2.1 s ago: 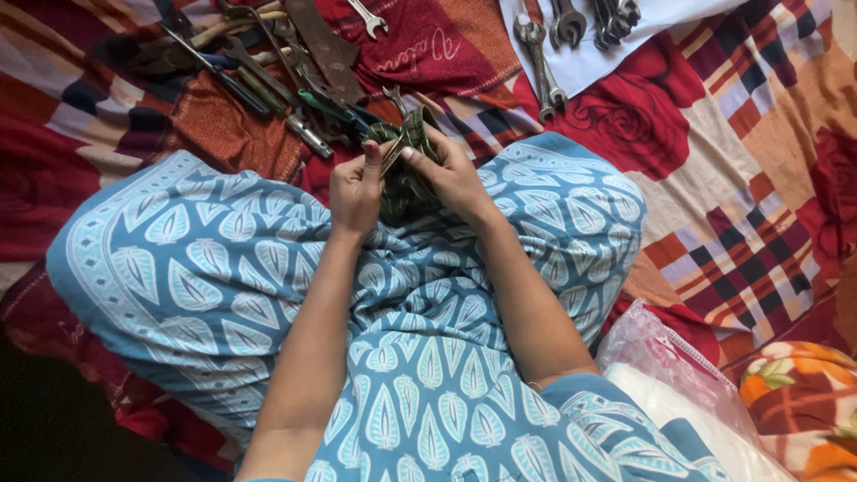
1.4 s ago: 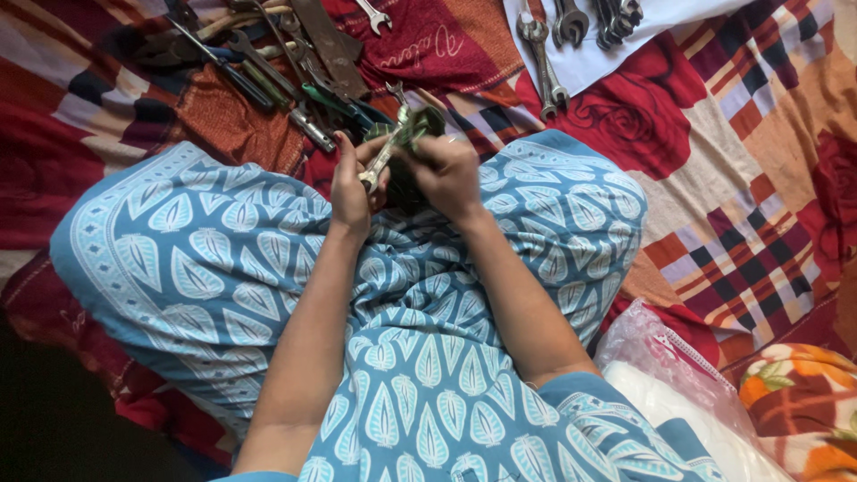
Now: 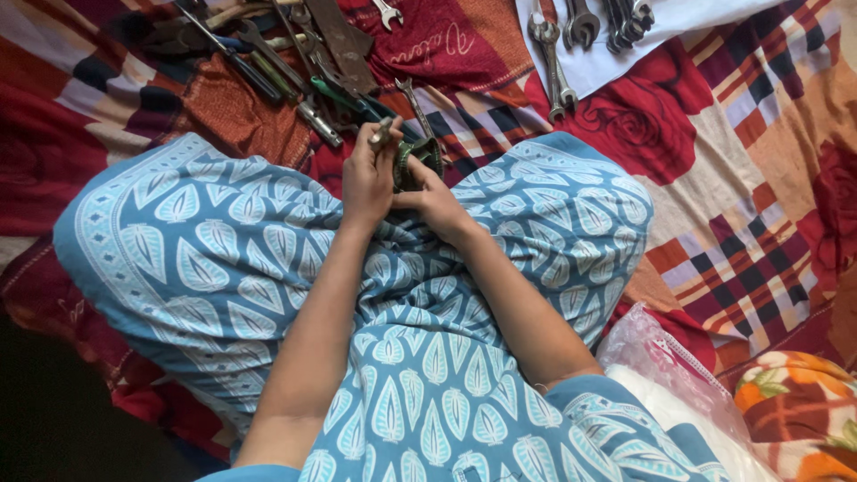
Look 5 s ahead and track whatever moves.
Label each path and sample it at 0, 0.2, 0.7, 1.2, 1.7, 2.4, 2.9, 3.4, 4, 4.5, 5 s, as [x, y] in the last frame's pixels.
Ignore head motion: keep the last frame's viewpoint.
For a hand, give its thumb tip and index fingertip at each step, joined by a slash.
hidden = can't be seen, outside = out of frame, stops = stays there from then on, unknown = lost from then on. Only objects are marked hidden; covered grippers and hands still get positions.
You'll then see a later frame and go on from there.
green striped cloth: [416, 161] [404, 164] [399, 168] [429, 150] [423, 142] [412, 154] [442, 135] [414, 169] [388, 196] [416, 157] [415, 164]
dull steel open-end wrench: [382, 138] [352, 118] [358, 119] [404, 136] [404, 130] [416, 139] [426, 145] [424, 131] [344, 142] [347, 138] [407, 190]
left hand: [389, 140]/[394, 137] [376, 132]/[377, 124] [328, 120]/[337, 112] [388, 151]/[394, 145] [393, 148]/[400, 144] [406, 158]/[411, 152] [414, 160]/[422, 159] [384, 141]/[383, 139] [340, 127]/[350, 122] [341, 126]/[347, 117] [413, 173]/[419, 171]
right hand: [391, 199]/[383, 158] [393, 195]/[382, 161] [397, 163]/[400, 153] [444, 118]/[431, 113] [449, 127]/[439, 111] [422, 151]/[415, 145] [471, 121]/[464, 112] [427, 153]/[417, 142] [388, 189]/[381, 184] [437, 127]/[427, 122] [430, 150]/[422, 145]

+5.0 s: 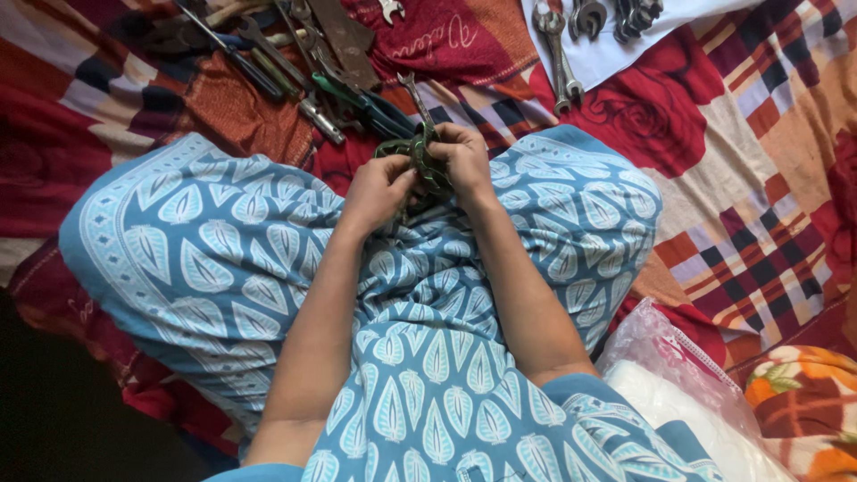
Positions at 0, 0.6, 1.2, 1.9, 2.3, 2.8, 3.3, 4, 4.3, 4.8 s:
green striped cloth: [418, 161] [438, 174] [438, 174] [438, 174] [438, 174] [438, 174] [438, 174] [438, 174] [423, 156] [434, 131]
dull steel open-end wrench: [408, 187] [389, 126] [587, 74] [590, 58] [586, 59] [586, 58] [577, 54] stops
shiny chrome open-end wrench: [388, 5] [388, 5] [388, 5] [388, 5] [388, 5] [388, 5] outside [360, 104] [343, 115] [409, 144]
left hand: [414, 170]/[421, 168] [378, 133]/[388, 109] [427, 135]/[438, 116] [429, 133]/[438, 118] [427, 135]/[437, 121] [426, 137]/[435, 124] [345, 129]/[382, 144] [371, 118]/[390, 106] [352, 128]/[347, 98] [346, 128]/[390, 122]
right hand: [432, 147]/[424, 141] [398, 162]/[407, 136] [585, 85]/[591, 79] [587, 64]/[597, 51] [585, 70]/[598, 54] [578, 62]/[593, 43] [403, 30]/outside [431, 132]/[424, 146] [439, 140]/[457, 154] [498, 100]/[474, 96]

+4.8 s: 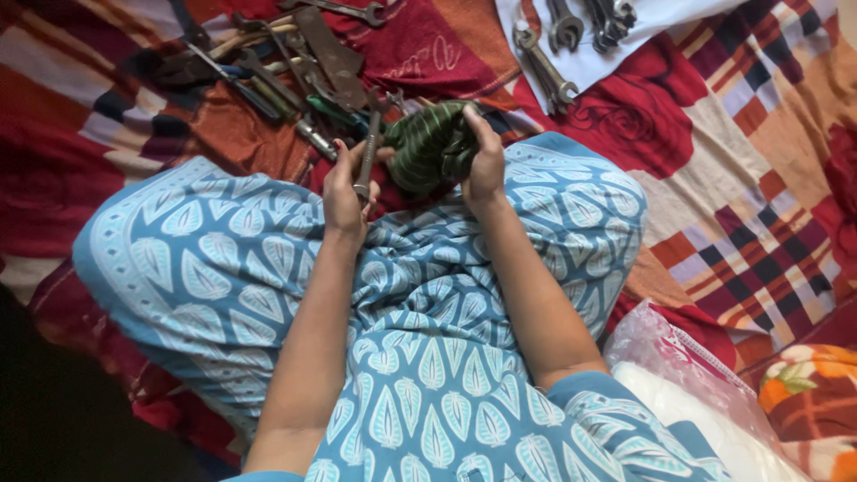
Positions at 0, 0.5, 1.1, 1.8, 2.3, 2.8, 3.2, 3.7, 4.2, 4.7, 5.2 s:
green striped cloth: [428, 147] [414, 157] [415, 156] [413, 155] [436, 142] [418, 144] [407, 161] [395, 172] [409, 163] [420, 161] [419, 156]
shiny chrome open-end wrench: [368, 151] [400, 165] [404, 162] [400, 159] [385, 142] [408, 162] [404, 202] [339, 156] [350, 154] [376, 147] [382, 160]
left hand: [333, 145]/[376, 139] [368, 149]/[403, 175] [386, 152]/[410, 185] [375, 152]/[401, 175] [363, 149]/[388, 166] [403, 168]/[412, 165] [384, 152]/[387, 149] [298, 140]/[311, 140] [301, 157]/[307, 151] [337, 143]/[340, 138] [361, 142]/[382, 152]
right hand: [476, 113]/[453, 111] [429, 139]/[424, 130] [427, 132]/[427, 137] [421, 143]/[433, 135] [484, 100]/[470, 96] [428, 139]/[435, 117] [406, 166]/[407, 141] [399, 183]/[405, 163] [412, 153]/[406, 128] [426, 137]/[453, 121] [423, 143]/[449, 122]

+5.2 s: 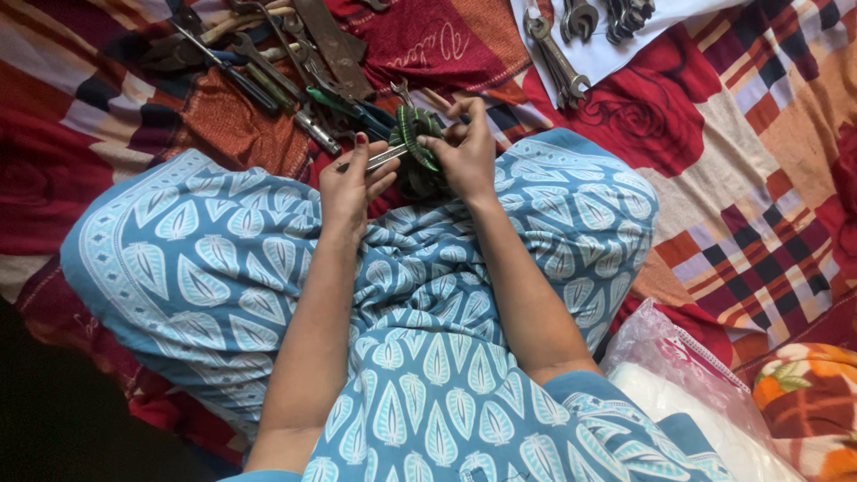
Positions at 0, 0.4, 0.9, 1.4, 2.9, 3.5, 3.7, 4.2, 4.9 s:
green striped cloth: [418, 147] [414, 148] [401, 149] [412, 152] [401, 144] [396, 148] [397, 144] [406, 147] [413, 154]
shiny chrome open-end wrench: [383, 158] [357, 137] [365, 133] [371, 146] [374, 142] [366, 124] [368, 124] [377, 134] [379, 143]
left hand: [360, 138]/[382, 147] [303, 137]/[346, 132] [309, 140]/[348, 131] [315, 137]/[363, 140] [362, 144]/[354, 118] [328, 138]/[339, 119] [331, 138]/[345, 119] [343, 139]/[360, 125] [340, 138]/[367, 134]
right hand: [424, 138]/[451, 116] [425, 129]/[435, 91] [390, 184]/[357, 138] [411, 127]/[421, 96] [406, 135]/[409, 92] [405, 159]/[381, 113] [399, 171]/[369, 128] [420, 132]/[432, 88] [428, 134]/[435, 109]

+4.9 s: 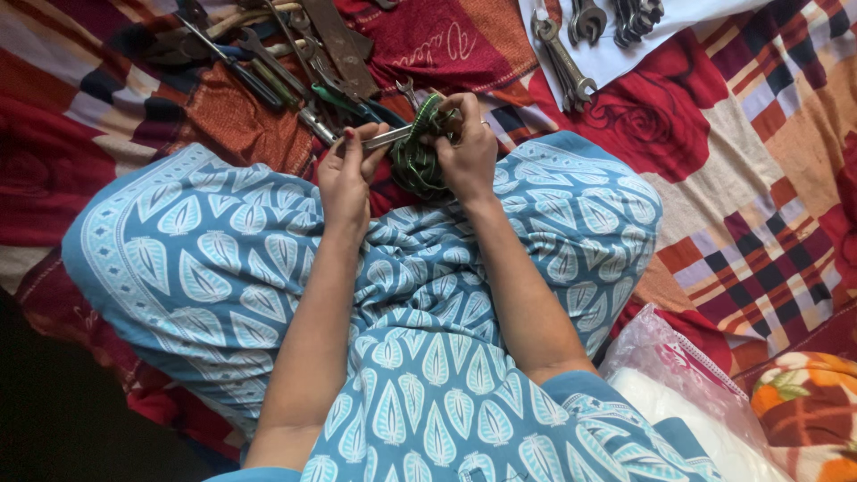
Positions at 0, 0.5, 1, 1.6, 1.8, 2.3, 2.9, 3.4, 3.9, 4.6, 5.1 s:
green striped cloth: [420, 150] [407, 136] [435, 138] [421, 163] [416, 173] [410, 184] [420, 145] [414, 151] [410, 151] [436, 144] [436, 144]
shiny chrome open-end wrench: [387, 138] [361, 139] [357, 127] [367, 138] [366, 138] [351, 142] [341, 123] [407, 151] [336, 125] [589, 57] [587, 56]
left hand: [348, 132]/[374, 129] [323, 134]/[361, 120] [289, 140]/[331, 121] [302, 132]/[345, 123] [310, 129]/[346, 120] [351, 130]/[382, 132] [356, 137]/[374, 133] [403, 161]/[402, 175] [324, 122]/[359, 108] [371, 118]/[389, 105] [389, 124]/[401, 111]
right hand: [436, 130]/[444, 105] [393, 154]/[387, 134] [467, 121]/[467, 91] [434, 119]/[416, 127] [416, 135]/[406, 138] [408, 172]/[394, 158] [452, 108]/[442, 94] [426, 128]/[419, 120] [420, 140]/[433, 115] [586, 50]/[589, 40] [586, 56]/[591, 42]

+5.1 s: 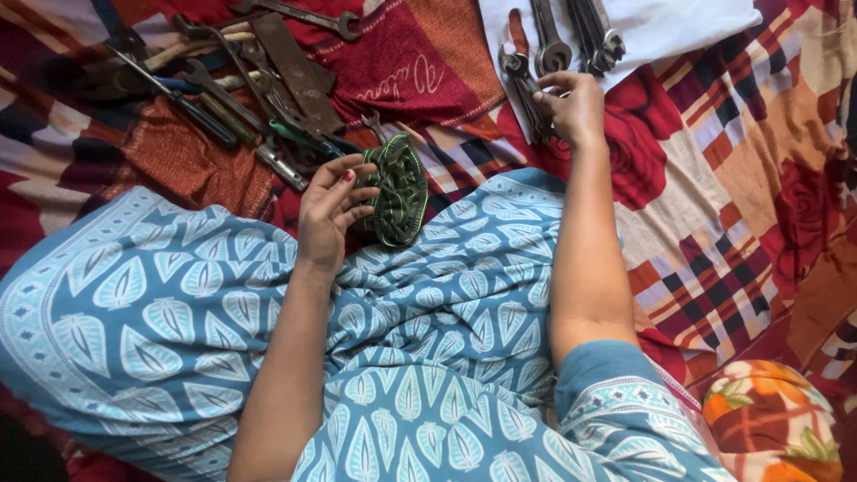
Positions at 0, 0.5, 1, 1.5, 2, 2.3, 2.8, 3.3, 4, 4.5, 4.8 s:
shiny chrome open-end wrench: [538, 96] [544, 93] [539, 85] [538, 85] [539, 89] [535, 83] [531, 79] [534, 73] [523, 73] [520, 77] [526, 86]
right hand: [537, 97]/[541, 83] [523, 99]/[541, 72] [531, 92]/[544, 75] [536, 79]/[547, 67] [531, 93]/[540, 89] [528, 94]/[544, 79] [529, 90]/[539, 81] [537, 80]/[539, 76] [527, 76]/[529, 71] [515, 86]/[529, 64] [532, 108]/[541, 85]

